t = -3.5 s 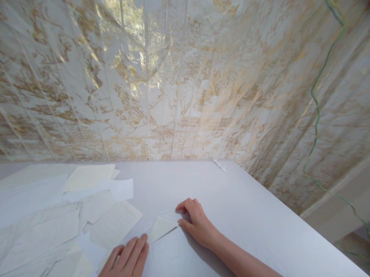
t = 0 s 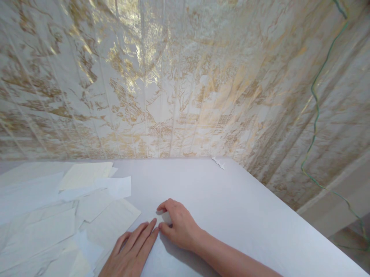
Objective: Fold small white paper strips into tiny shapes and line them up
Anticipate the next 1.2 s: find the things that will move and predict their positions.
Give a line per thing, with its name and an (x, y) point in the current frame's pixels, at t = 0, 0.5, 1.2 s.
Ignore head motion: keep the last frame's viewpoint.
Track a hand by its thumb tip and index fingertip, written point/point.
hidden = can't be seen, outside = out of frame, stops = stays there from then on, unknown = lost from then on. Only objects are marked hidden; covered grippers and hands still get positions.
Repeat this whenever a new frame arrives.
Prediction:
left hand: (156, 276)/(159, 230) (156, 276)/(159, 231) (150, 273)/(149, 236)
right hand: (163, 226)/(157, 213) (167, 217)/(157, 211) (174, 226)/(162, 209)

